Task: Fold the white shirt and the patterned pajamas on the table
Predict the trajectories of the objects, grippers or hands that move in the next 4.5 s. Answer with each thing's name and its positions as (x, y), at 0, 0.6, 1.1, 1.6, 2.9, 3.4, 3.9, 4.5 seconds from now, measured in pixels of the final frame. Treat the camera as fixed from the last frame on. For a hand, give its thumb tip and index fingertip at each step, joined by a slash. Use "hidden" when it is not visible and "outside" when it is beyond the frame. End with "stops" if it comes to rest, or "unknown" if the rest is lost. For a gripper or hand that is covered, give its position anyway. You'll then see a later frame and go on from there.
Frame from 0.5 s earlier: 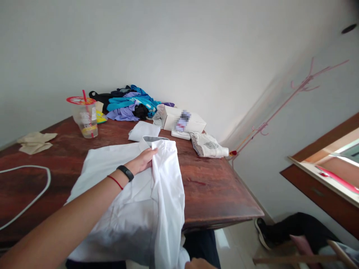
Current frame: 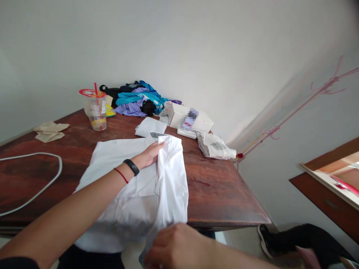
white collared shirt: (143, 194) (149, 183) (152, 182) (151, 183) (140, 190) (142, 194) (142, 191) (149, 189)
left hand: (169, 142)/(171, 145) (174, 146)/(177, 139) (174, 166)/(182, 157) (177, 172)/(180, 157) unknown
right hand: outside (165, 171)/(158, 165) (184, 150)/(179, 165) (183, 151)/(179, 166) (168, 171)/(169, 153) (168, 169)/(168, 154) stops

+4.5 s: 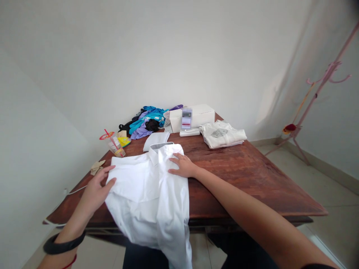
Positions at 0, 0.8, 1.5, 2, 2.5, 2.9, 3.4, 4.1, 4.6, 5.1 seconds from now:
white collared shirt: (151, 194) (165, 192) (167, 201) (167, 199) (167, 199) (169, 196) (169, 192) (171, 188) (173, 193) (172, 192)
left hand: (117, 178)/(115, 167) (181, 183)/(178, 164) (148, 227)/(146, 232) (158, 233)/(156, 246) outside/(194, 265) (184, 225)/(187, 191) (187, 233)/(192, 248) (211, 237)/(202, 237) (173, 157)/(173, 147) (172, 157)/(172, 146)
right hand: (168, 172)/(169, 160) (176, 155)/(173, 157) (172, 163)/(173, 158) (173, 162)/(173, 158) (173, 161)/(173, 154) (175, 160)/(175, 152) (176, 158)/(176, 152) (176, 158)/(176, 152) (180, 159)/(182, 151) (171, 166)/(174, 149)

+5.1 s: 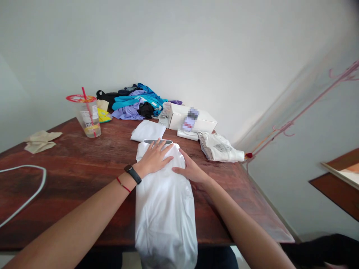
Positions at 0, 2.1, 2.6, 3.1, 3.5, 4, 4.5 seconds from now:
white collared shirt: (165, 202) (147, 189) (173, 179) (184, 173) (184, 174) (172, 163) (174, 166)
right hand: (173, 169)/(176, 149) (168, 218)/(160, 203) (198, 194)/(190, 185) (212, 177)/(208, 168) (244, 201)/(244, 190) (257, 198)/(258, 199) (259, 191)/(257, 194)

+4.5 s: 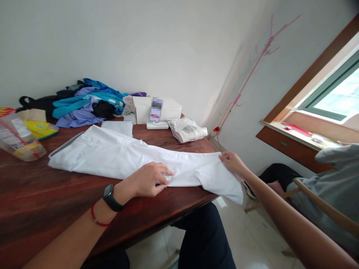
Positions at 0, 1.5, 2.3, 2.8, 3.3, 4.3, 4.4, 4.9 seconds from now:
white collared shirt: (147, 160) (145, 163) (128, 162) (142, 164) (135, 157) (139, 155) (139, 155) (141, 159)
left hand: (166, 186)/(168, 189) (181, 202)/(187, 175) (187, 203)/(188, 191) (181, 199)/(186, 198) unknown
right hand: (220, 156)/(219, 158) (204, 140)/(204, 137) (153, 147)/(154, 145) (172, 148)/(169, 147) (170, 151)/(168, 149) (178, 152)/(165, 146) (176, 154)/(165, 148) (174, 153)/(167, 148)

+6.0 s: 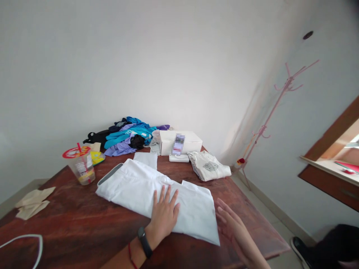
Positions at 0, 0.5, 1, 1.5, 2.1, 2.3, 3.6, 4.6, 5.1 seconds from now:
white collared shirt: (160, 198) (164, 203) (214, 231) (201, 226) (183, 224) (182, 223) (175, 220) (177, 218) (174, 222)
left hand: (176, 204)/(178, 191) (180, 207)/(181, 194) (200, 238)/(207, 224) (188, 204)/(189, 197) (163, 175)/(174, 185) (168, 179)/(173, 185) (180, 205)/(184, 191) (175, 207)/(175, 191) (172, 205)/(175, 190)
right hand: (217, 208)/(213, 200) (213, 210)/(207, 213) (273, 225)/(270, 227) (227, 192)/(232, 202) (167, 200)/(169, 207) (163, 199)/(165, 208) (178, 245)/(175, 205) (186, 238)/(192, 201) (169, 208)/(174, 190)

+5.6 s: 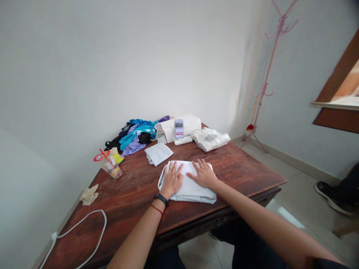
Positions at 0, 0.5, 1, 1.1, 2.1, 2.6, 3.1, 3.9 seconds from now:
white collared shirt: (187, 182) (188, 184) (188, 184) (189, 184) (187, 183) (175, 149) (148, 134) (157, 147)
left hand: (180, 174)/(183, 165) (181, 173)/(187, 165) (186, 169)/(189, 163) (184, 167)/(186, 160) (173, 163)/(172, 159) (167, 163)/(170, 160) (165, 164)/(173, 163) (179, 164)/(183, 164)
right hand: (187, 174)/(193, 162) (191, 196)/(196, 171) (199, 213)/(198, 178) (202, 206)/(206, 179) (196, 181)/(194, 178) (176, 143)/(176, 137) (158, 137)/(155, 136) (190, 160)/(187, 160)

